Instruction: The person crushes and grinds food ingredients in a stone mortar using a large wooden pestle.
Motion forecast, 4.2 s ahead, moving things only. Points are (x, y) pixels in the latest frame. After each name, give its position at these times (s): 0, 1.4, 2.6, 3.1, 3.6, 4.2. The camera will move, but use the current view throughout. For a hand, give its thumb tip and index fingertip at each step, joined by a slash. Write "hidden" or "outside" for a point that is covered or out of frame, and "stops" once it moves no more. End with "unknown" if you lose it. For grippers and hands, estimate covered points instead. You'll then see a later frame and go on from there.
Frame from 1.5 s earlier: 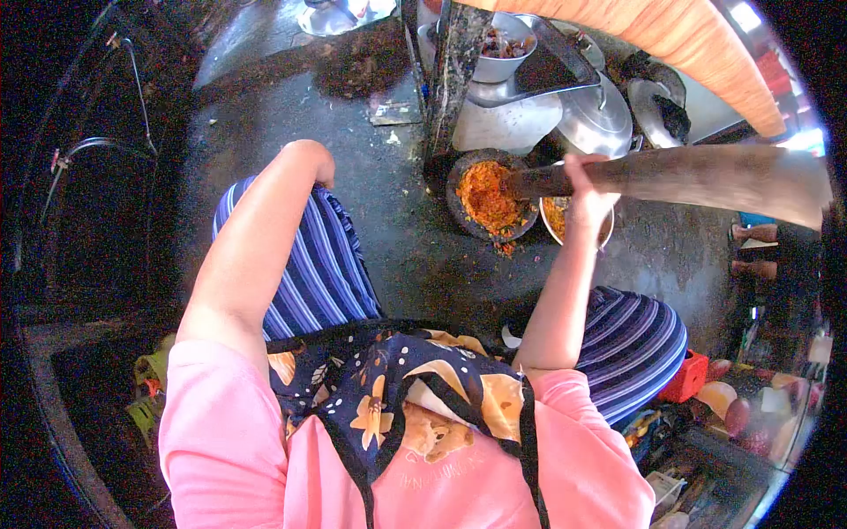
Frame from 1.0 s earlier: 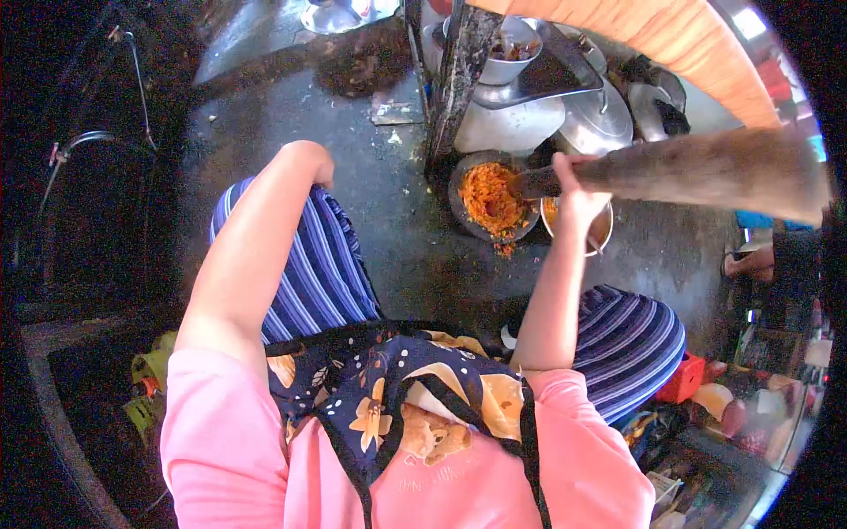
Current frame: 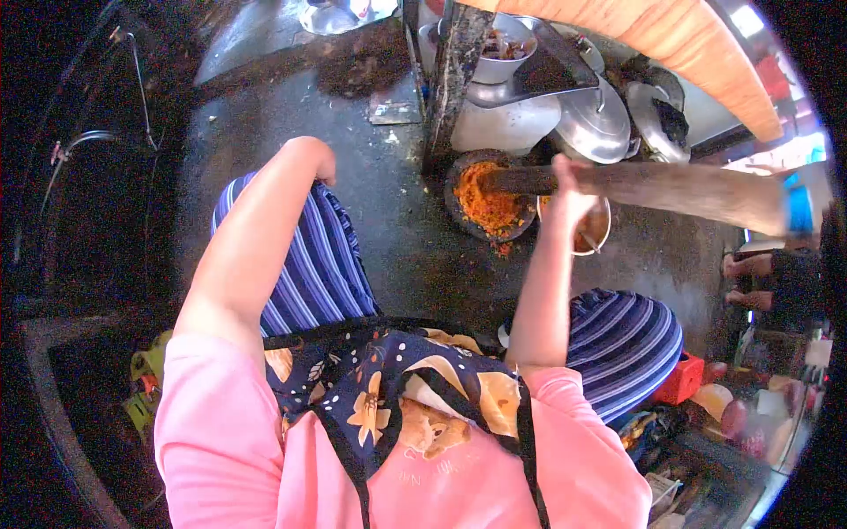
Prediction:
large wooden pestle: (633, 185) (639, 174) (601, 185) (598, 208) stops
right hand: (558, 158)/(572, 159) (582, 153)/(599, 156) (528, 173)/(550, 169) (521, 179)/(538, 177) (524, 185)/(547, 178) (524, 189)/(542, 187)

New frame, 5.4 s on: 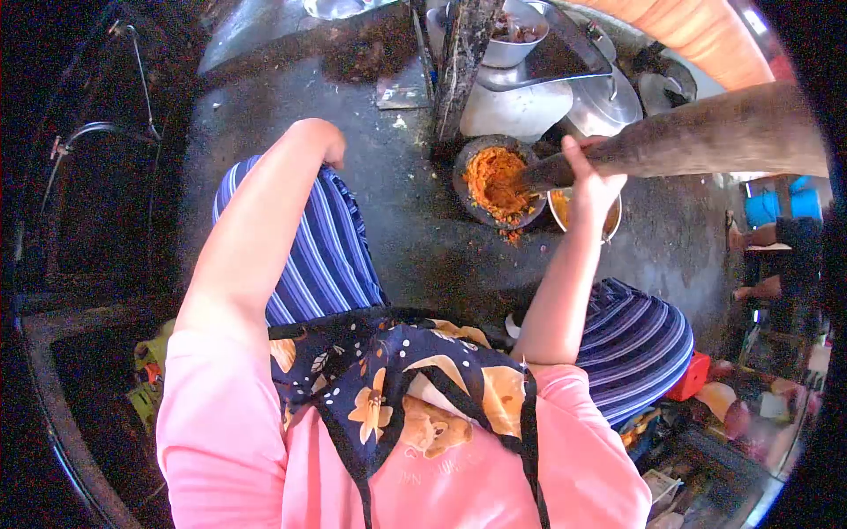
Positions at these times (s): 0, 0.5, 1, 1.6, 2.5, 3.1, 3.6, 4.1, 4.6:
large wooden pestle: (655, 145) (657, 153) (653, 158) (608, 175) (666, 143) (599, 147) (620, 160) (607, 185) (608, 183)
left hand: (338, 172)/(327, 164) (337, 165)/(325, 160) (541, 457)/(654, 457) (427, 493)/(487, 470) (283, 218)/(264, 176) (283, 210)/(263, 171) (281, 210)/(263, 174) (281, 209)/(265, 173) (283, 204)/(267, 167)
right hand: (564, 143)/(581, 145) (579, 133)/(589, 140) (572, 137)/(588, 139) (526, 168)/(548, 158) (577, 131)/(591, 136) (524, 161)/(537, 160) (532, 155)/(557, 153) (521, 161)/(534, 160) (536, 163)/(551, 165)

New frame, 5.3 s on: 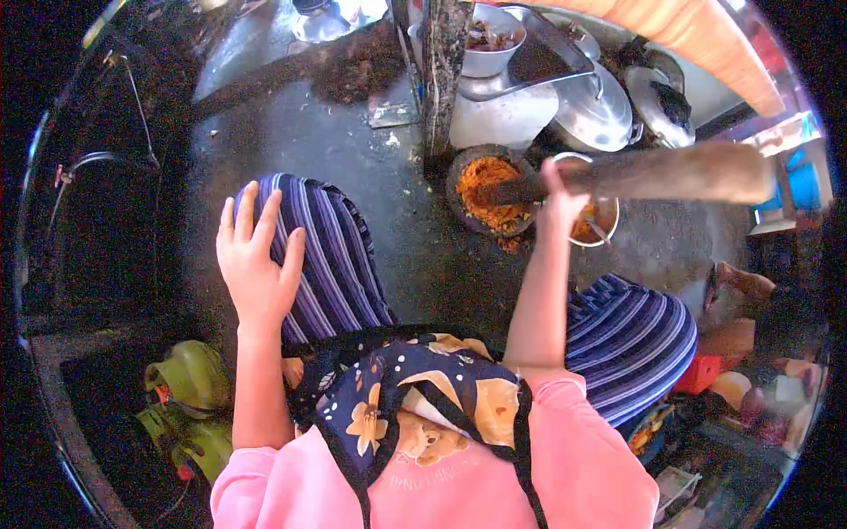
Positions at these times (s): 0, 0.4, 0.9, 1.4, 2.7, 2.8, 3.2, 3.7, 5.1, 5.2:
large wooden pestle: (615, 176) (601, 199) (596, 181) (594, 174) (647, 166) (601, 186) (654, 173) (646, 160) (634, 159) (627, 171)
right hand: (547, 159)/(563, 162) (528, 180)/(548, 176) (513, 180)/(527, 179) (511, 178)/(529, 171) (584, 151)/(595, 152) (531, 176)/(555, 168) (589, 153)/(600, 155) (573, 152)/(586, 155) (562, 138)/(576, 141) (551, 145)/(562, 146)

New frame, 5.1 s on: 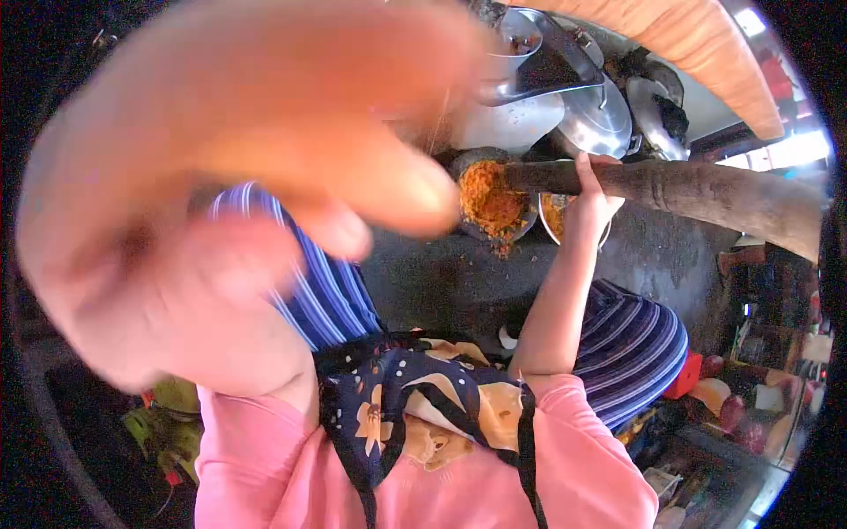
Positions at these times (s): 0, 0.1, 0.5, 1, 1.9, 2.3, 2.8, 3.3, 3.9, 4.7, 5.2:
large wooden pestle: (648, 184) (638, 193) (653, 184) (667, 185) (622, 180) (597, 213) (601, 216) (623, 215) (613, 181) (604, 207) (609, 197)
left hand: (206, 267)/(298, 82) (146, 151)/(209, 2) outside (210, 53)/(235, 38) (228, 65)/(244, 57) (215, 80)/(230, 72) outside unknown
right hand: (580, 155)/(592, 159) (564, 159)/(575, 160) (582, 158)/(594, 161) (613, 155)/(617, 163) (550, 156)/(566, 158) (522, 181)/(534, 183) (533, 183)/(545, 184) (530, 184)/(550, 182) (532, 171)/(553, 163) (539, 180)/(557, 174) (537, 177)/(558, 174)

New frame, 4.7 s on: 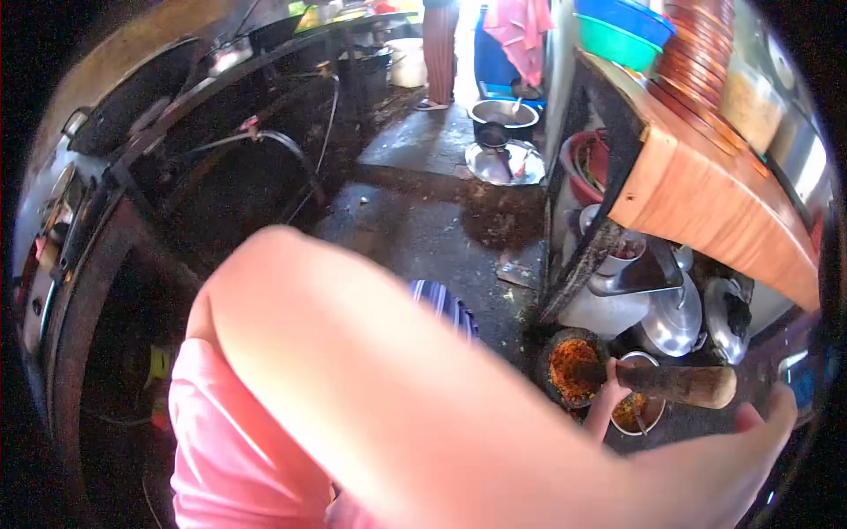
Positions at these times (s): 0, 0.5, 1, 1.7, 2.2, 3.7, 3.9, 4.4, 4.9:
large wooden pestle: (655, 382) (660, 375) (651, 367) (705, 359) (702, 365) (706, 382) (655, 410) (659, 404) (661, 397)
left hand: (686, 470)/(720, 442) (505, 524)/(521, 479) (459, 309)/(447, 298) (456, 318)/(446, 309) (459, 315)/(443, 304) (455, 314)/(440, 301) (472, 316)/(453, 302) stops
right hand: (615, 356)/(628, 355) (614, 354)/(629, 355) (607, 356)/(618, 359) (647, 343)/(654, 347) (647, 344)/(653, 350) (670, 357)/(677, 360) (620, 373)/(632, 376) (616, 369)/(629, 371) (610, 371)/(621, 374)

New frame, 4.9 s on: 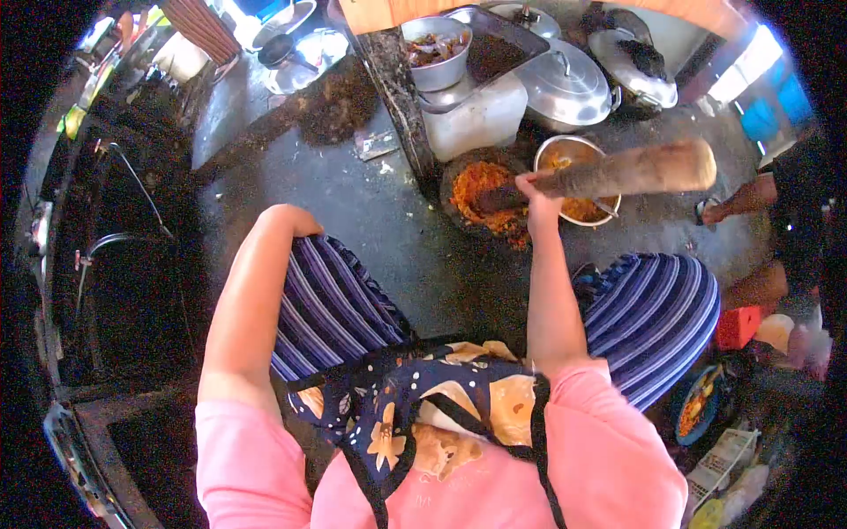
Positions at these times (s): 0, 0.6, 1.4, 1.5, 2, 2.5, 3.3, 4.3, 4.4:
large wooden pestle: (598, 177) (580, 152) (581, 160) (585, 164) (591, 179) (597, 188) (629, 125) (602, 110) (569, 149)
left hand: (319, 230)/(305, 227) (535, 448)/(584, 387) (517, 453)/(591, 379) (507, 455)/(596, 384) (347, 196)/(353, 169) (351, 217)/(354, 193) (354, 212)/(357, 189) (363, 210)/(362, 187) (365, 211)/(365, 187)
right hand: (516, 180)/(532, 175) (505, 170)/(526, 157) (538, 160)/(537, 152) (510, 169)/(523, 164) (508, 168)/(520, 167) (527, 174)/(542, 170) (543, 135)/(558, 136) (509, 143)/(524, 141) (486, 180)/(499, 174)

